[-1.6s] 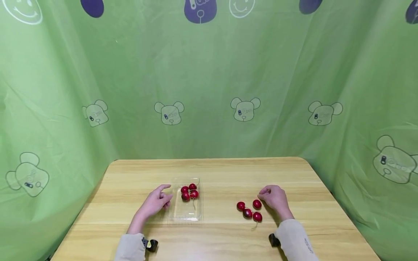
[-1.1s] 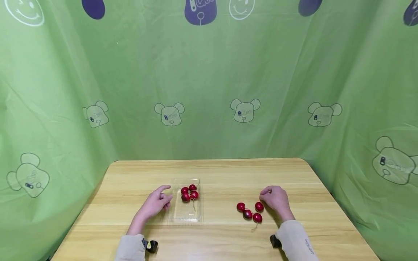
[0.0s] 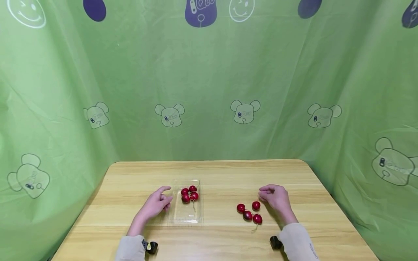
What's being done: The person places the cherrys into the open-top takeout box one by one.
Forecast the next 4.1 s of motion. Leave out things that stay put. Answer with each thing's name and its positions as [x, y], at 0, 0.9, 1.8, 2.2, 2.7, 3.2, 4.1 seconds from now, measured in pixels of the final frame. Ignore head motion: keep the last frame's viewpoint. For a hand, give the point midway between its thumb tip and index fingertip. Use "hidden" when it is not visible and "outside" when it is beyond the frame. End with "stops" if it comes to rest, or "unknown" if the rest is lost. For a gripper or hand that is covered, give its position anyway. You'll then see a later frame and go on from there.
red cherry: [256, 206] [254, 202] [251, 196] [249, 194] [244, 193] [240, 192] [234, 190]
right hand: [268, 191] [269, 187] [267, 181] [265, 180] [261, 178] [256, 177] [251, 175]

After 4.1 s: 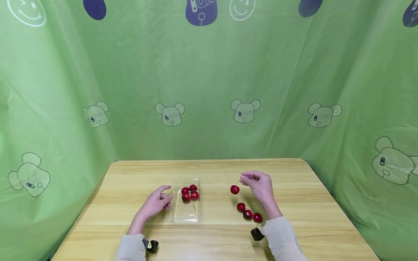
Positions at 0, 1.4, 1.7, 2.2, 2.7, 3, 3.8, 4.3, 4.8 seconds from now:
red cherry: [234, 189] [224, 186] [223, 186] [221, 186] [218, 186] [215, 186] [204, 186] [197, 187] [188, 188]
right hand: [251, 174] [241, 172] [239, 171] [237, 171] [234, 171] [231, 171] [220, 171] [212, 172] [204, 174]

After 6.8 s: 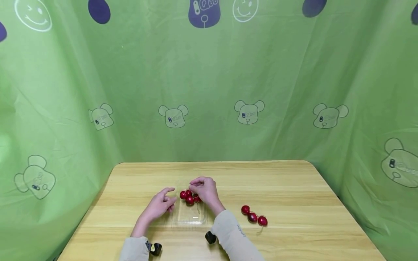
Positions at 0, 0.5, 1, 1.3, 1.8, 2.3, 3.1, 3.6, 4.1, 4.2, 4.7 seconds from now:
right hand: [200, 185] [200, 187] [199, 188] [199, 188] [204, 187] [219, 187] [264, 201] [270, 220] [266, 231] stops

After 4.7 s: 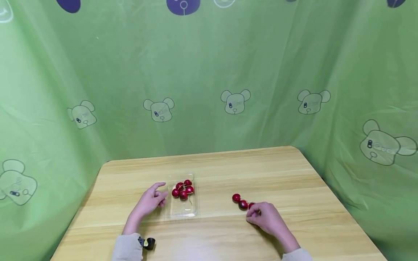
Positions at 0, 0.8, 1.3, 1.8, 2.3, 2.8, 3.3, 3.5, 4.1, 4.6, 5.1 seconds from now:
red cherry: [252, 207] [253, 207] [253, 205] [248, 205] [243, 197] [229, 184] [218, 178] [214, 176] [208, 175] [200, 175] [192, 177]
right hand: [256, 218] [256, 211] [255, 205] [256, 199] [254, 191] [245, 182] [234, 176] [230, 175] [223, 174] [215, 174] [207, 175]

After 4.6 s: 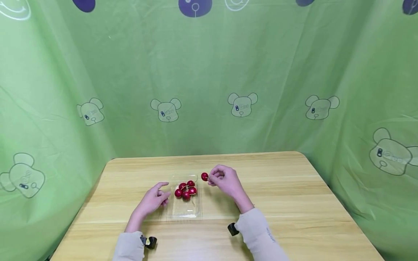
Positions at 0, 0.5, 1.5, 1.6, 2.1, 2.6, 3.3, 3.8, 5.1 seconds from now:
red cherry: [204, 176] [197, 178] [183, 185] [182, 186] [181, 192] [180, 197] [178, 201] [177, 201] [179, 204]
right hand: [220, 176] [211, 177] [197, 183] [196, 185] [194, 191] [194, 194] stops

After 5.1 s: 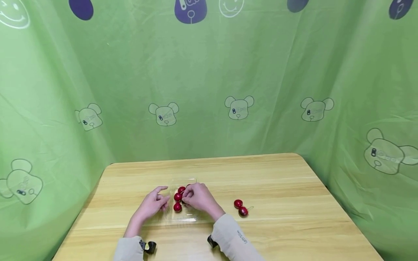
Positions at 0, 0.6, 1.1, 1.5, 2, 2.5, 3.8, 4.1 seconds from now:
right hand: [194, 199] [202, 197] [225, 194] [243, 193] [256, 196] [262, 203] [261, 208] [261, 208]

